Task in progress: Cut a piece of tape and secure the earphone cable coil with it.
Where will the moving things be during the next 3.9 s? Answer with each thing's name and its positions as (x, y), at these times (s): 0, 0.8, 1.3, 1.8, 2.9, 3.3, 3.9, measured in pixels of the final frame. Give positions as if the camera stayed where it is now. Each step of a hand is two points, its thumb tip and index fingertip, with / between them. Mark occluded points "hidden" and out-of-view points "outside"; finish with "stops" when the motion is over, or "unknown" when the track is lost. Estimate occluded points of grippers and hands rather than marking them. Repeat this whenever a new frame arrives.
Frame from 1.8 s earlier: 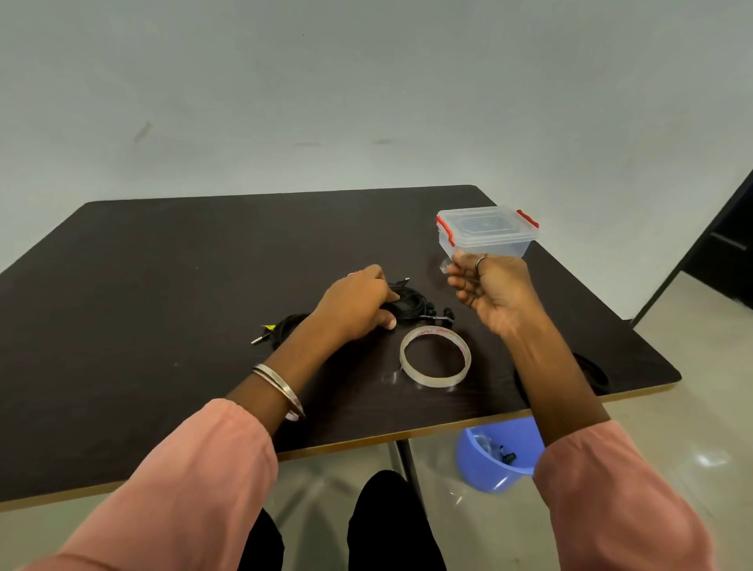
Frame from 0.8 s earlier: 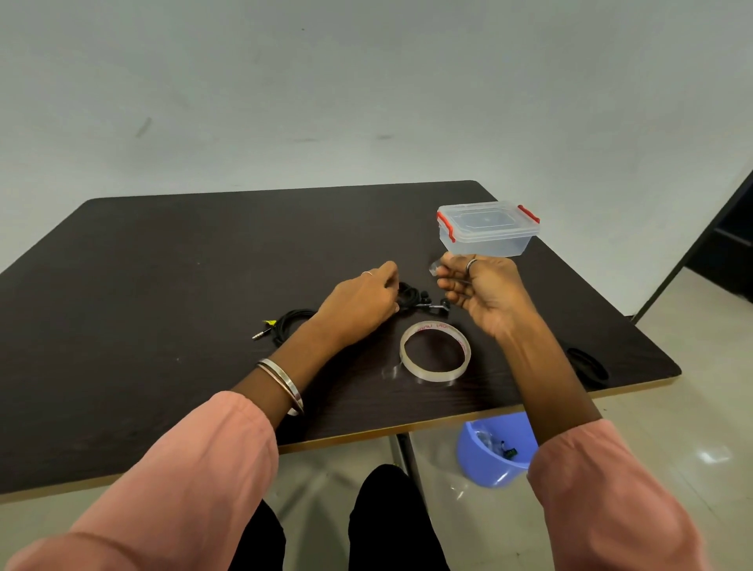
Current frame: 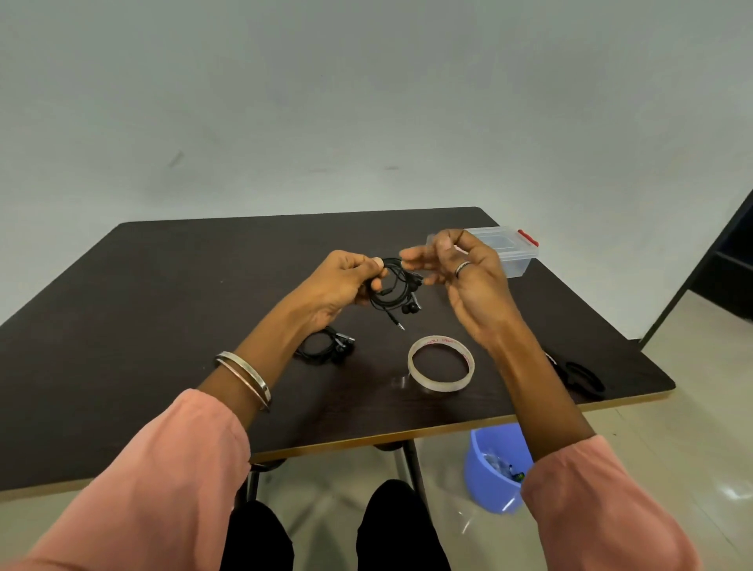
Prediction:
black coiled earphone cable: (393, 286) (381, 276) (396, 297) (397, 308) (397, 309) (397, 318) (398, 323)
piece of clear tape: (435, 243) hidden hidden hidden (394, 281) (399, 287) (400, 292)
left hand: (383, 259)/(390, 277) (368, 252)/(381, 263) (392, 272)/(399, 280) (396, 281)/(404, 285) (392, 280)/(400, 286) (397, 288)/(403, 291) (392, 291)/(402, 291)
right hand: (437, 239)/(431, 248) (405, 302)/(401, 306) (418, 255)/(410, 257) (412, 272)/(399, 265) (423, 274)/(424, 272) (394, 310)/(409, 277) (400, 317)/(404, 295)

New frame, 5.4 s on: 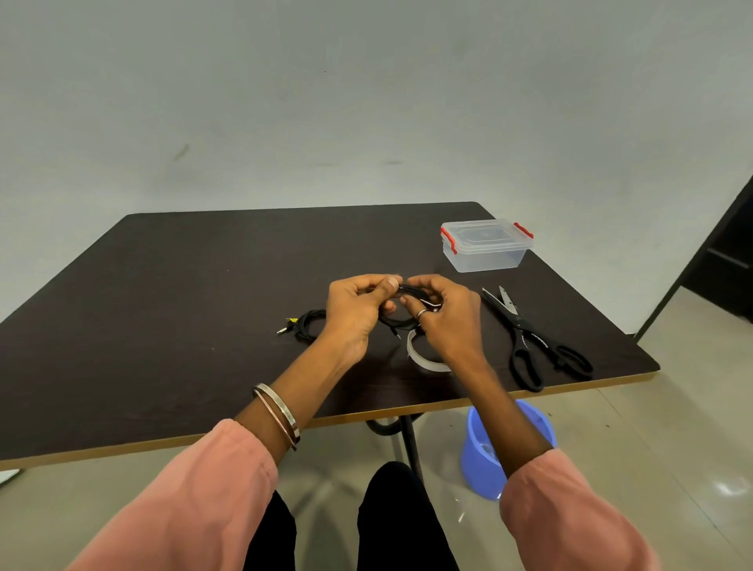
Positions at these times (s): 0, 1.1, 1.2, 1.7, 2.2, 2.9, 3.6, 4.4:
black coiled earphone cable: (404, 308) (406, 314) (405, 314) (405, 322) (404, 328) (407, 326) (410, 324) (407, 304)
left hand: (394, 285)/(401, 280) (401, 286)/(404, 284) (398, 288)/(402, 284) (401, 298)/(407, 291) (408, 298)/(411, 295) (407, 295)/(408, 293) (407, 296)/(401, 285) (403, 282)/(407, 292)
right hand: (405, 296)/(410, 277) (410, 303)/(427, 273) (405, 305)/(426, 274) (419, 296)/(423, 276) (428, 311)/(426, 257) (413, 305)/(415, 287) (420, 304)/(424, 281) (413, 287)/(420, 263)

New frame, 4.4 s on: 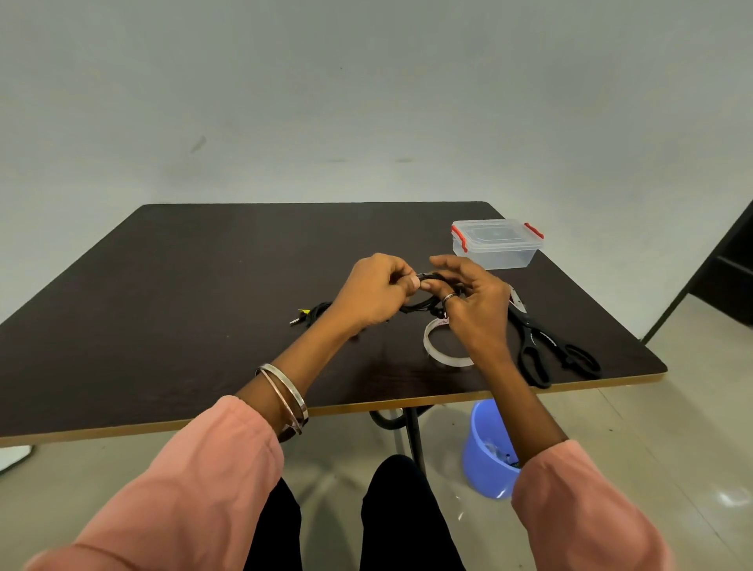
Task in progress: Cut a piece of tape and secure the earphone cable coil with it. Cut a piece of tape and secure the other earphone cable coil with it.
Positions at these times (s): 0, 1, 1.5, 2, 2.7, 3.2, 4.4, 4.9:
black coiled earphone cable: (426, 293) (405, 292) (420, 297) stops
roll of clear tape: (452, 343) (452, 343) (452, 343) (466, 346) (483, 307) (483, 307) (477, 317) (477, 317)
left hand: (416, 276)/(419, 286) (362, 267)/(368, 264) (414, 310)/(416, 307) (420, 356)/(420, 352) (440, 312)/(438, 309) (460, 317)/(458, 320) (425, 302)/(424, 309) (425, 305)/(426, 309)
right hand: (426, 281)/(433, 258) (407, 280)/(414, 287) (459, 291)/(462, 289) (472, 322)/(470, 318) (498, 299)/(498, 296) (500, 297)/(503, 294) (513, 305)/(542, 311) (531, 339)/(553, 336)

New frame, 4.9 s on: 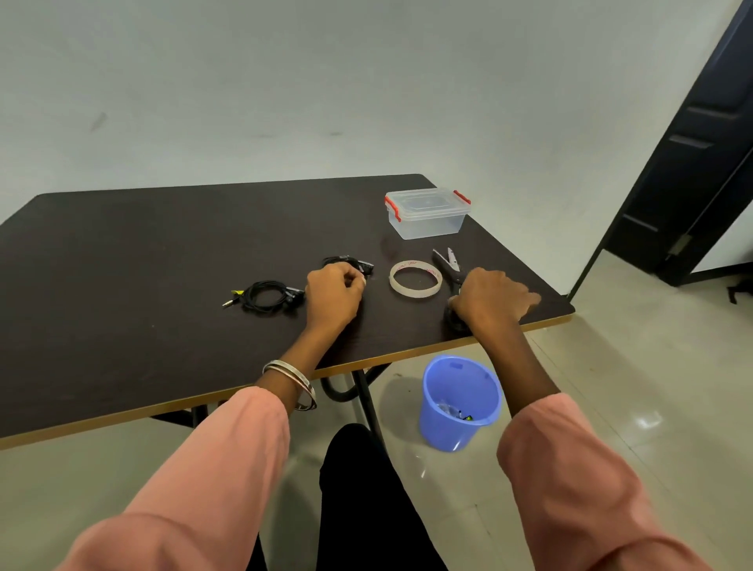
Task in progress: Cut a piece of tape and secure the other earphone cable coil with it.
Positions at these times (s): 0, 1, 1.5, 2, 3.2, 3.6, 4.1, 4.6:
black scissors: (455, 283) (422, 286) (404, 282) (400, 273) (462, 288) stops
piece of clear tape: hidden hidden hidden hidden (353, 257) (300, 248) (276, 234) (285, 253)
left hand: (360, 275)/(363, 278) (355, 269)/(358, 268) (355, 271)/(358, 271) (352, 272)/(355, 275) (343, 272)/(351, 261) (286, 266)/(296, 249) (236, 257)/(242, 249) (257, 281)/(257, 282)
right hand: (460, 296)/(480, 292) (446, 327)/(447, 281) (443, 279)/(439, 267) (451, 286)/(448, 266) (398, 270)/(409, 279) (289, 257)/(290, 263) (274, 236)/(273, 239) (287, 253)/(281, 258)

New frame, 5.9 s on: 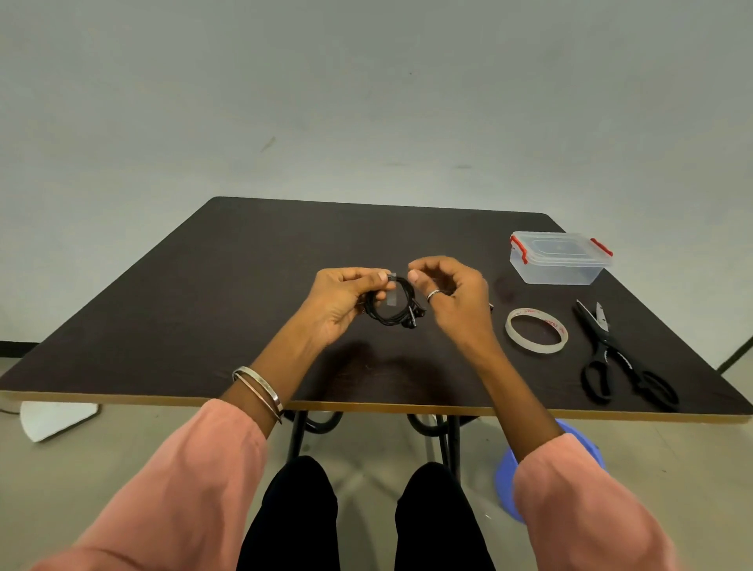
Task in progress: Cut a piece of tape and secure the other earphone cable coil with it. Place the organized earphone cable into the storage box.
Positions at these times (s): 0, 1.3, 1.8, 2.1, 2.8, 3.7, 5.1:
black coiled earphone cable with yellow tag: (392, 301) (412, 317) (406, 320) (406, 323) (409, 325) (408, 329) (387, 324)
piece of clear tape: (392, 287) (412, 293) (416, 288) (412, 294) (414, 298) (407, 310) hidden
left hand: (385, 279)/(389, 277) (410, 295)/(410, 292) (407, 299)/(409, 290) (406, 295)/(407, 292) (408, 299)/(408, 298) (397, 303)/(399, 304) (533, 253)/(532, 252)
right hand: (413, 271)/(410, 268) (417, 303)/(442, 257) (416, 289)/(430, 266) (415, 294)/(421, 259) (421, 289)/(415, 284) (415, 311)/(430, 292) (595, 246)/(606, 252)

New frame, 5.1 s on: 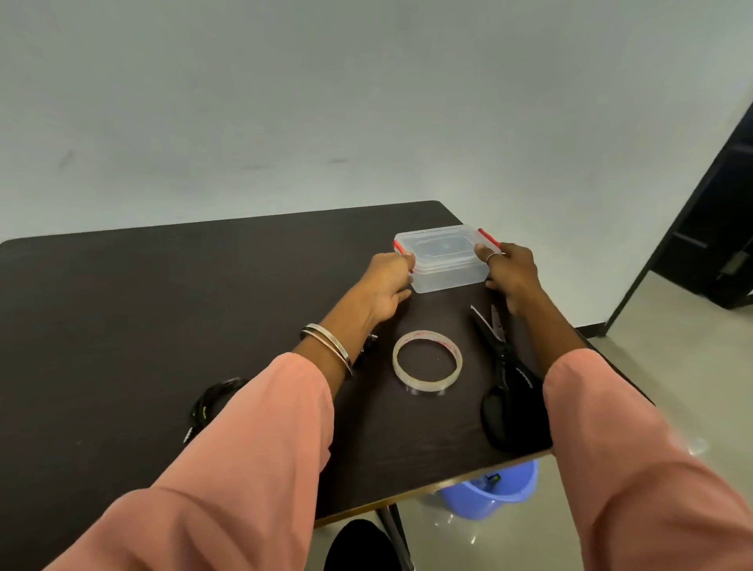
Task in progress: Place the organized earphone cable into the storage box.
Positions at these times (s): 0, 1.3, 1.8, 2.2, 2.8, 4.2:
black coiled earphone cable with yellow tag: (215, 405) (215, 405) (215, 405) (215, 405) (215, 405) (239, 413)
clear storage box with red latches: (448, 266) (92, 390) (100, 381) stops
clear plastic lid: (446, 246) (126, 344) (132, 337) (139, 319) outside (4, 456)
left hand: (415, 262)/(416, 259) (70, 343)/(70, 357) (52, 335)/(68, 342) (74, 329)/(75, 323) outside (223, 381)/(204, 377)
right hand: (480, 243)/(493, 246) (240, 315)/(238, 331) (228, 307)/(237, 327) (224, 307)/(235, 315) (35, 407)/(18, 399) (344, 330)/(356, 324)

